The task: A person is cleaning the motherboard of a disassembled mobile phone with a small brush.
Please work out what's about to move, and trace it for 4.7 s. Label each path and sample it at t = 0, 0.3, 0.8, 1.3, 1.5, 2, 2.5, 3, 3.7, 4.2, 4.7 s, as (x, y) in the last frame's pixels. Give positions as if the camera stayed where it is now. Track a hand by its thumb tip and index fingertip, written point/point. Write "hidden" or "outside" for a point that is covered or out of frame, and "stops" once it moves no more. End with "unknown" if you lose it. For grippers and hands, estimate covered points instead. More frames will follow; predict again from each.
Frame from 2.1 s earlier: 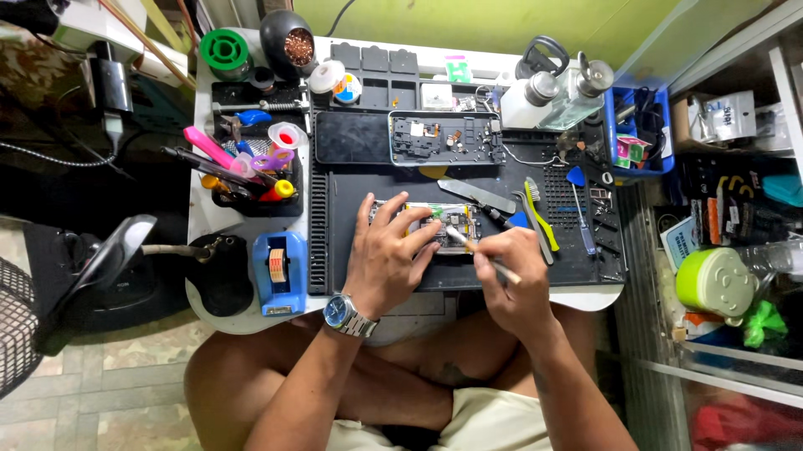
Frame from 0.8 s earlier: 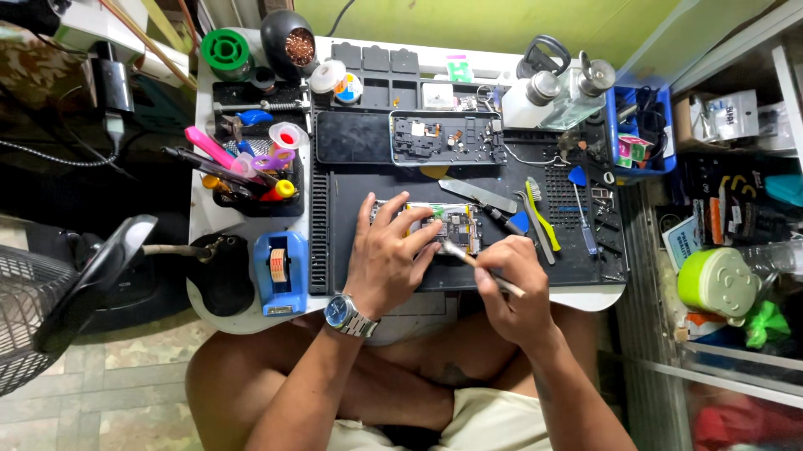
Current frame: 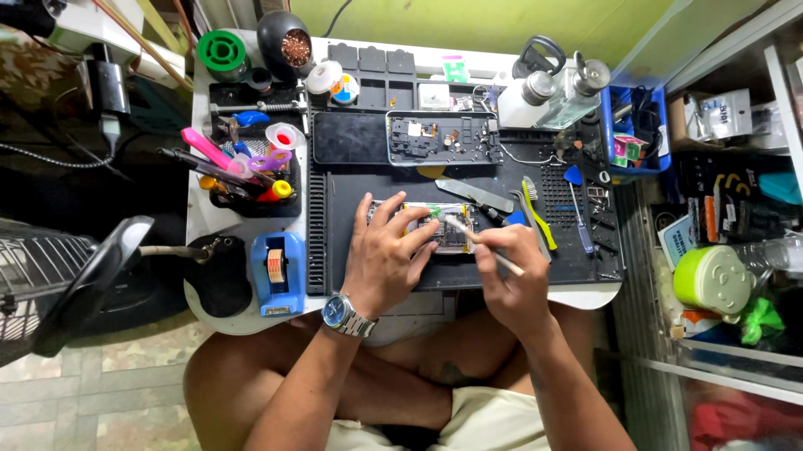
small wooden-handled brush: (484, 246) (480, 248) (480, 246) (490, 243) (488, 253) (489, 263) (505, 257) (513, 256) (510, 262) (500, 246) (504, 253)
right hand: (479, 248)/(476, 250) (475, 249)/(473, 250) (480, 244)/(476, 243) (486, 243)/(482, 242) (484, 252)/(481, 253) (488, 254)/(483, 259) (499, 259)/(498, 259) (515, 252)/(514, 255) (511, 257)/(509, 260) (498, 247)/(497, 249) (502, 246)/(503, 249)

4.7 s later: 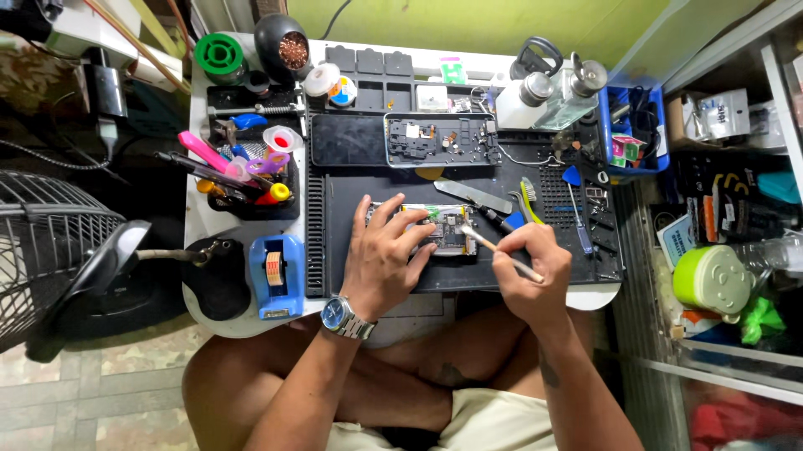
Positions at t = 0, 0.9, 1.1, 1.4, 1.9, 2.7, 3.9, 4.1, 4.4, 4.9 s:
small wooden-handled brush: (502, 254) (496, 245) (507, 229) (512, 228) (510, 243) (497, 235) (484, 245) (519, 231) (538, 224) (493, 246)
left hand: (433, 246)/(431, 230) (435, 247)/(432, 229) (433, 244)/(432, 225) (433, 245)/(431, 228) (412, 227)/(408, 246) (434, 242)/(428, 214) stops
right hand: (500, 247)/(501, 250) (489, 241)/(489, 240) (505, 233)/(508, 228) (503, 235)/(513, 226) (507, 238)/(507, 235) (491, 233)/(492, 233) (486, 238)/(487, 238) (506, 234)/(507, 232) (525, 226)/(526, 226) (497, 239)/(497, 241)

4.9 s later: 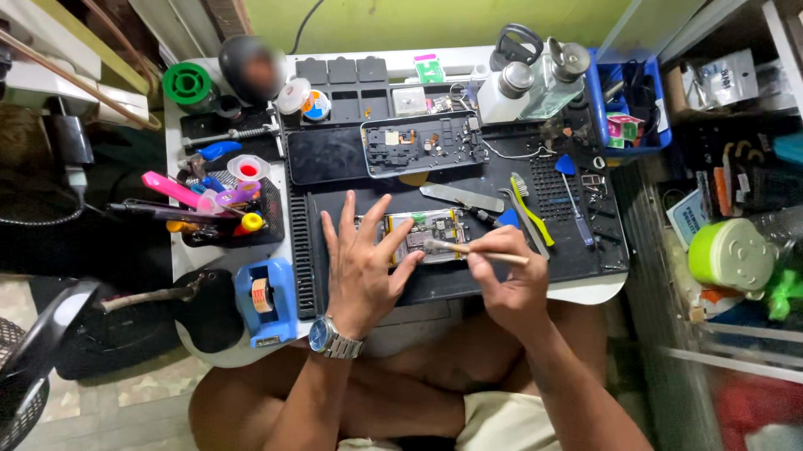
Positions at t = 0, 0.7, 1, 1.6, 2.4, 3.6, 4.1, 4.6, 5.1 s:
small wooden-handled brush: (477, 252) (476, 253) (487, 247) (479, 253) (484, 255) (497, 248) (495, 239) (480, 241) (486, 247)
left hand: (421, 253)/(409, 223) (412, 241)/(408, 225) (412, 241)/(408, 224) (412, 242)/(410, 224) (411, 242)/(408, 224) (407, 239)/(407, 227) (425, 254)/(425, 240) (422, 254)/(422, 242) (428, 257)/(427, 245)
right hand: (481, 244)/(481, 246) (471, 252)/(471, 252) (478, 250)/(479, 250) (482, 251)/(484, 251) (476, 251)/(472, 251) (494, 247)/(491, 247) (486, 237)/(485, 236) (476, 240)/(476, 238) (493, 239)/(497, 239)

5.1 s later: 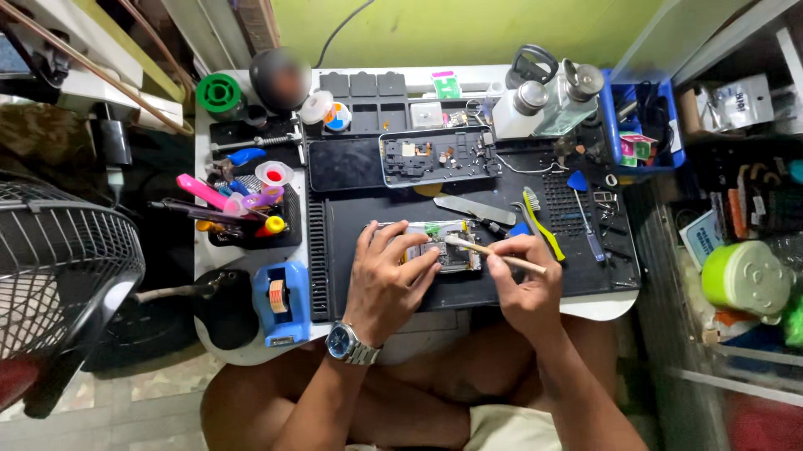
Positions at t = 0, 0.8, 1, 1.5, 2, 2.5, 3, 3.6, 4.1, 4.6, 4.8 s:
small wooden-handled brush: (496, 254) (518, 243) (515, 242) (512, 257) (515, 249) (504, 264) (505, 250) stops
left hand: (438, 263)/(437, 251) (435, 260)/(434, 248) (435, 261)/(435, 249) (434, 260)/(435, 248) (434, 261)/(435, 249) (433, 261)/(434, 249) (434, 262)/(435, 252) (413, 246)/(409, 257) (416, 248)/(405, 268) (420, 250)/(414, 240) (402, 245)/(405, 253)

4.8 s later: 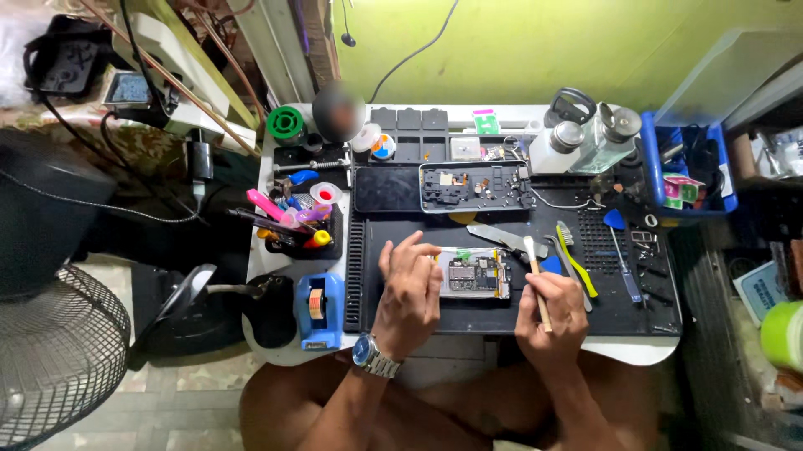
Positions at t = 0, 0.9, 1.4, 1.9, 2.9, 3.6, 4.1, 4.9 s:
left hand: (436, 267)/(439, 275) (449, 274)/(437, 294) (454, 274)/(451, 264) (444, 268)/(441, 253) (445, 269)/(439, 262) (448, 273)/(434, 258) (385, 263)/(403, 225) (428, 268)/(428, 288)

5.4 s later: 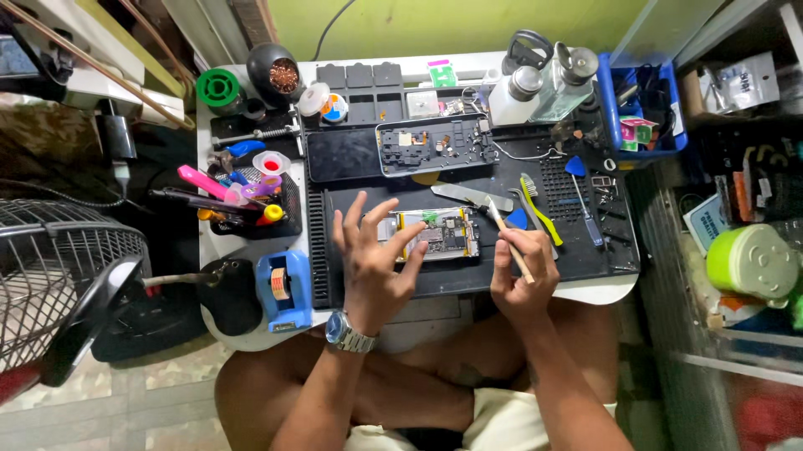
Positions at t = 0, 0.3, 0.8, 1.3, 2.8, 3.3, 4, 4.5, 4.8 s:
small wooden-handled brush: (509, 241) (508, 239) (508, 239) (508, 240) (482, 255) (488, 249) (474, 247) (480, 258) (476, 247)
left hand: (424, 238)/(421, 227) (424, 246)/(423, 235) (412, 235)/(408, 243) (425, 242)/(410, 249) (421, 240)/(422, 223) stops
right hand: (503, 239)/(503, 230) (501, 239)/(502, 230) (502, 239)/(503, 230) (501, 238)/(502, 229) (488, 250)/(488, 253) (493, 242)/(499, 243) (471, 248)/(468, 250) (473, 248)/(471, 253) (466, 243)/(466, 246)

